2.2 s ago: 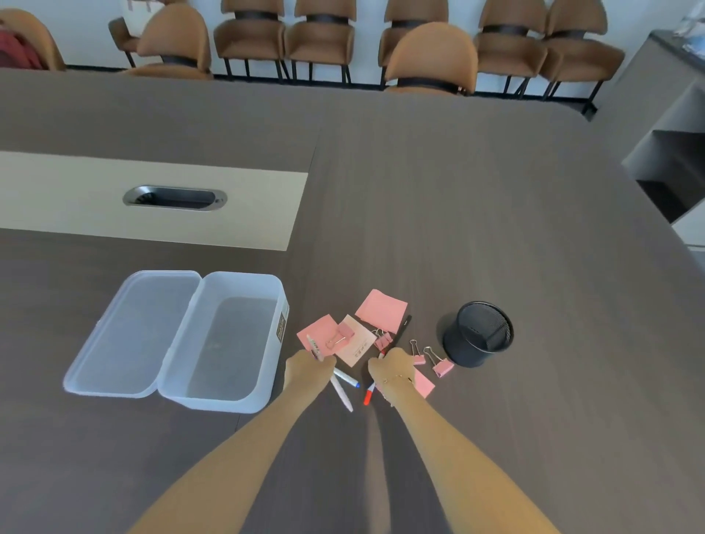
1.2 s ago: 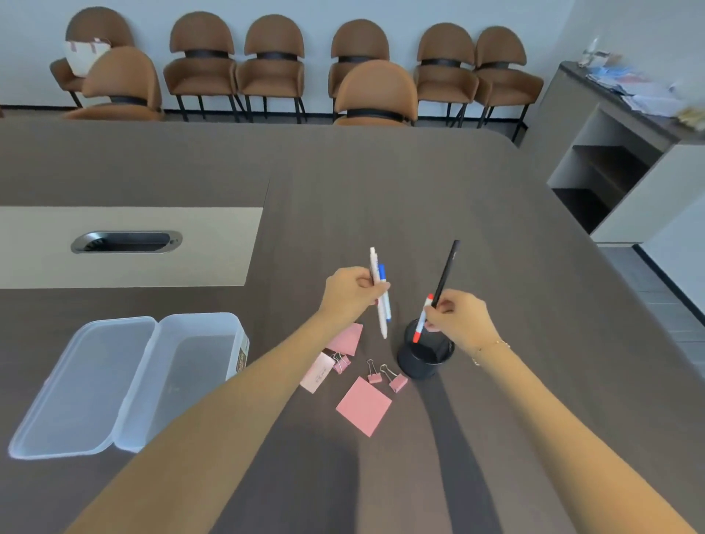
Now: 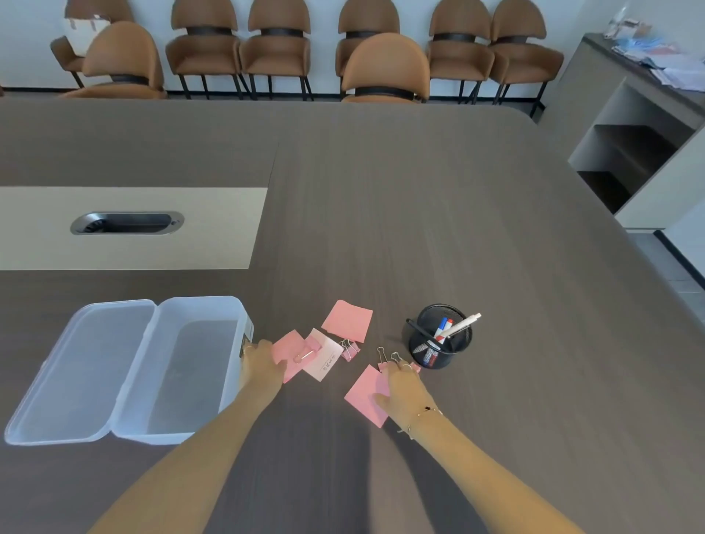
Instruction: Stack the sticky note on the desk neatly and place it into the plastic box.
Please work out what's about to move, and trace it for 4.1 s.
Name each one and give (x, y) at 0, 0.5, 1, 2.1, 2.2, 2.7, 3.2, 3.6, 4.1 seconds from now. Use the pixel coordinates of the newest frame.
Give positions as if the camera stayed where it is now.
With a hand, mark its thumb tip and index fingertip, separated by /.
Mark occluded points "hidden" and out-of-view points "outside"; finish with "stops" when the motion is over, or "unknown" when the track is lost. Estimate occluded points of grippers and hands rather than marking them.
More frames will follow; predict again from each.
pink sticky notes: (368, 395) (358, 390) (347, 313) (342, 307) (333, 319) (332, 372) (339, 383) (343, 389) (332, 369)
pink and pale sticky notes: (302, 355) (306, 354) (312, 354) (282, 320) (284, 326) hidden hidden hidden hidden
pink sticky note pad: (347, 320) (347, 320) (347, 320) (336, 319) (332, 333) hidden hidden hidden hidden
left hand: (279, 362)/(270, 350) (296, 363)/(280, 352) (309, 365)/(291, 352) (282, 321)/(283, 319) (291, 322)/(299, 320) (320, 375)/(321, 369) (330, 388)/(328, 385) (334, 392)/(338, 389) (319, 371)/(318, 374)
right hand: (375, 391)/(381, 364) (365, 388)/(367, 386) (355, 312)/(358, 318) (351, 304)/(348, 294) (344, 316)/(337, 305) (347, 368)/(349, 364) (354, 389)/(356, 386) (357, 391)/(357, 390) (350, 372)/(345, 366)

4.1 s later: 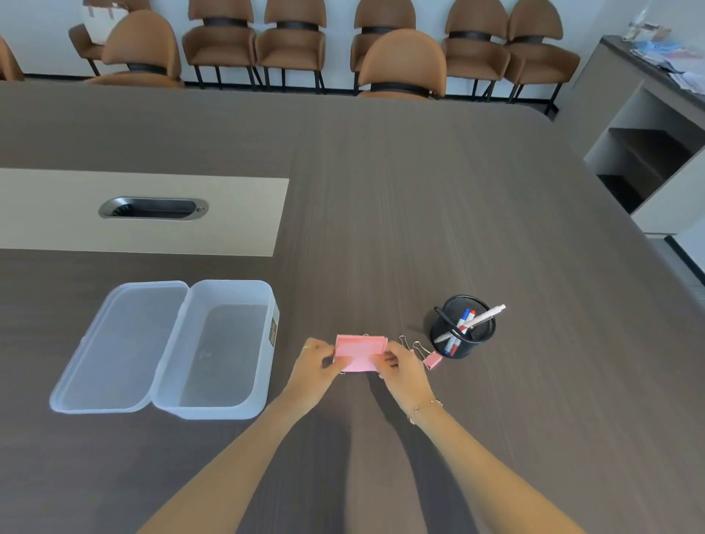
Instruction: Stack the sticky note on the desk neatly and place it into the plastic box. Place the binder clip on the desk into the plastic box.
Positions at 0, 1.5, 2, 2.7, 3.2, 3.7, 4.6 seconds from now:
pink sticky notes: (360, 353) (238, 322) stops
pair of pink binder clips: (362, 347) (362, 347) (362, 347) (367, 347) (363, 344) (224, 315) (209, 387)
pair of pink binder clips: (424, 355) (424, 355) (424, 355) (410, 356) (404, 347) (314, 304) (245, 379)
left hand: (347, 356)/(344, 359) (226, 270)/(231, 271) (363, 365)/(346, 334) (356, 335)/(346, 343) (363, 340)/(363, 351) (244, 312)/(232, 320) (197, 343)/(202, 344)
right hand: (376, 358)/(371, 352) (316, 274)/(311, 275) (422, 364)/(425, 348) (417, 374)/(423, 358) (390, 352)/(408, 353) (317, 312)/(322, 311) (243, 342)/(241, 322)

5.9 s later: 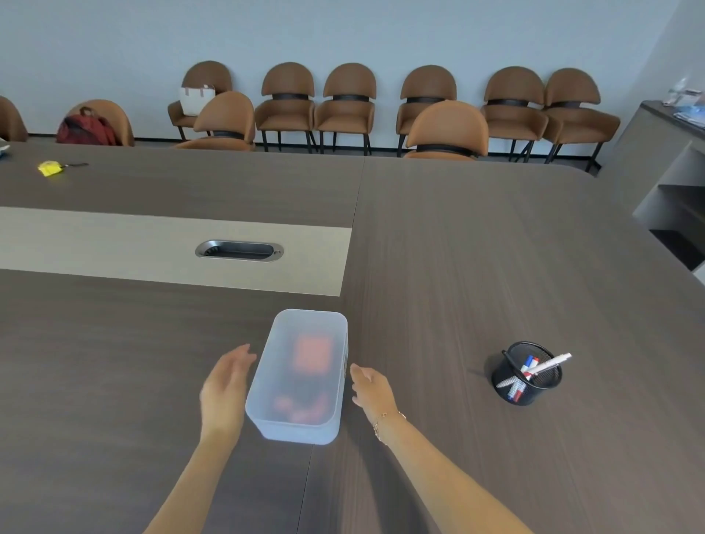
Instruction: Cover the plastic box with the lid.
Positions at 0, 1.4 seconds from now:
left hand: (247, 357)/(254, 347) (324, 403)/(289, 349)
right hand: (352, 367)/(346, 373) (332, 384)/(339, 375)

